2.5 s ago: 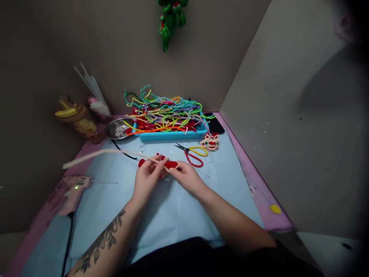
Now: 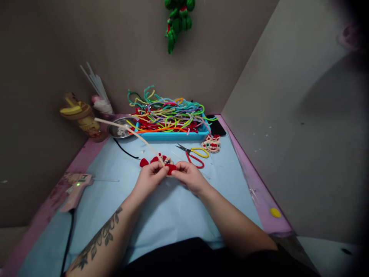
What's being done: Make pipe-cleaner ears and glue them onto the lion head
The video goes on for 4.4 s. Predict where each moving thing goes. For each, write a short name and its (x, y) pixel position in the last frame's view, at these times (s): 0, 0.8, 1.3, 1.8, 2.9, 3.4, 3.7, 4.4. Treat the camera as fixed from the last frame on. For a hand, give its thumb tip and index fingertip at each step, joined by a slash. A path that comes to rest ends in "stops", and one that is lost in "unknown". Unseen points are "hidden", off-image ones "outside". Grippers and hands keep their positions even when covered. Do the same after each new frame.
cream pipe cleaner: (138, 136) (129, 147) (132, 142) (150, 145) (191, 152) (177, 192) (172, 167) (181, 186)
red triangular pipe-cleaner ear: (171, 168) (173, 190) stops
left hand: (170, 168)/(166, 175) (161, 161)/(160, 168) (174, 170)/(174, 173) (177, 193)/(174, 198) (172, 177)/(171, 180) (167, 167)/(168, 169) (171, 171)/(172, 167) (170, 168)/(167, 166)
right hand: (170, 171)/(175, 173) (173, 171)/(172, 169) (174, 169)/(175, 170) (169, 176)/(169, 174) (175, 173)/(168, 170) (169, 171)/(172, 175) (177, 168)/(179, 172) (173, 168)/(175, 170)

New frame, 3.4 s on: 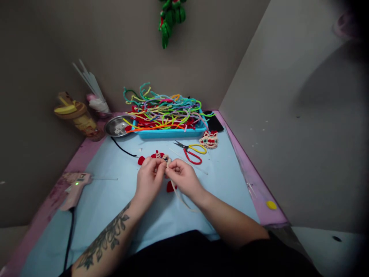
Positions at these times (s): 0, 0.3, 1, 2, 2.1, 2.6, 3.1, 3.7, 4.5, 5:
cream pipe cleaner: (175, 189) (169, 164) (178, 182) (186, 182) (188, 184) (189, 196) (189, 189) (180, 186) (178, 185) (183, 182)
left hand: (164, 164)/(165, 166) (168, 168)/(170, 164) (167, 165)/(164, 163) (164, 167)/(164, 164) (165, 171)/(166, 172) (166, 188)/(168, 188) (169, 183)/(171, 176) (166, 175)/(170, 173) (167, 175)/(170, 174) (160, 169)/(161, 166)
right hand: (166, 168)/(170, 172) (174, 165)/(176, 168) (170, 165)/(172, 167) (176, 171)/(179, 172) (177, 178)/(179, 178) (179, 190)/(180, 191) (176, 181)/(178, 183) (171, 174)/(172, 175) (170, 174)/(173, 174) (174, 171)/(178, 171)

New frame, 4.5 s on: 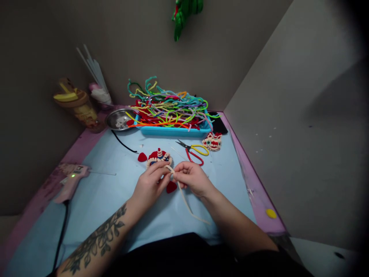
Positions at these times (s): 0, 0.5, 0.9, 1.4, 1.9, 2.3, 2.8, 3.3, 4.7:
cream pipe cleaner: (179, 185) (185, 183) (183, 190) (181, 189) (181, 189) (185, 191) (182, 189) (179, 190) (173, 190)
left hand: (169, 174)/(172, 174) (161, 168)/(162, 164) (167, 173)/(164, 179) (166, 171)/(162, 178) (167, 170)/(162, 178) (172, 174)/(166, 182) (167, 171)/(165, 177) (163, 168)/(162, 174) (163, 166)/(162, 172)
right hand: (172, 174)/(174, 174) (176, 171)/(180, 171) (173, 182)/(176, 180) (171, 179)/(174, 177) (171, 174)/(175, 174) (171, 174)/(173, 176) (170, 173)/(172, 173) (170, 174)/(172, 174) (167, 181)/(169, 176)

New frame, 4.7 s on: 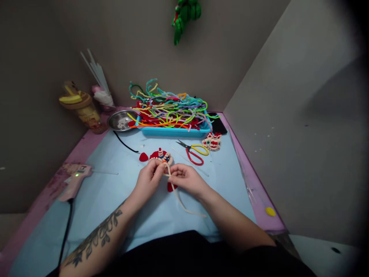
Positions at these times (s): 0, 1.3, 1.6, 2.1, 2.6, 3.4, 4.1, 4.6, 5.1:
cream pipe cleaner: (174, 188) (178, 183) (178, 184) (177, 181) (170, 167) (167, 168) (170, 168) stops
left hand: (164, 164)/(163, 171) (167, 166)/(166, 172) (171, 168)/(167, 169) (169, 166)/(165, 170) (169, 167)/(162, 172) (170, 168)/(165, 174) (169, 167)/(167, 170) (166, 164)/(163, 172) (166, 164)/(164, 172)
right hand: (168, 179)/(170, 174) (172, 170)/(173, 168) (171, 171)/(171, 171) (169, 169)/(169, 170) (170, 168)/(169, 169) (169, 170)/(171, 173) (171, 169)/(172, 173) stops

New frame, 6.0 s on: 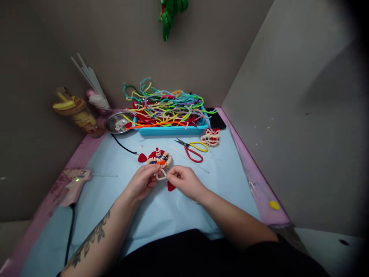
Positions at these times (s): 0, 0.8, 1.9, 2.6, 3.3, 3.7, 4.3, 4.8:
cream pipe cleaner: (166, 175) (169, 171) (171, 170) (170, 171) (171, 179) (171, 182) (174, 168) (173, 168)
left hand: (162, 166)/(160, 173) (163, 168)/(161, 173) (167, 169)/(164, 174) (165, 171)/(162, 176) (168, 175)/(168, 176) (168, 177)/(170, 181) (171, 173)/(169, 174) (169, 170)/(165, 176)
right hand: (168, 177)/(170, 181) (169, 172)/(173, 176) (172, 171)/(174, 175) (172, 172)/(175, 176) (173, 179)/(174, 182) (174, 181)/(175, 185) (175, 167)/(177, 170) (173, 168)/(174, 171)

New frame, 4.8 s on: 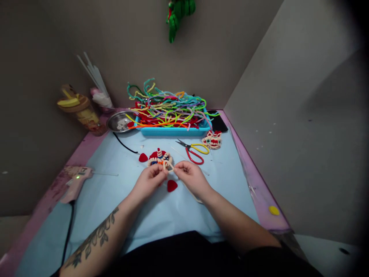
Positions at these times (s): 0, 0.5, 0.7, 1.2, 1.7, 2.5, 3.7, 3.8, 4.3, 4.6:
cream pipe cleaner: (174, 168) (173, 167) (173, 166) (174, 167) (182, 177) (190, 181) (185, 187) (185, 187) (186, 187) (189, 184)
red triangular pipe-cleaner ear: (172, 185) (172, 185) (172, 185) (172, 185) (172, 185) (173, 178) (167, 175) (167, 175) (167, 177) (174, 184)
left hand: (170, 171)/(166, 176) (169, 168)/(166, 175) (169, 168)/(166, 175) (170, 171)/(166, 175) (166, 166)/(166, 173) (174, 178)/(169, 177) (168, 173)/(168, 162) (168, 172)/(167, 162) (166, 170)/(167, 165) (167, 173)/(168, 168)
right hand: (173, 169)/(175, 172) (174, 168)/(175, 171) (174, 168)/(174, 171) (174, 169)/(175, 170) (176, 169)/(178, 171) (181, 169)/(183, 170) (173, 177)/(176, 179) (173, 177)/(177, 179) (173, 178)/(177, 180) (177, 175)/(180, 177)

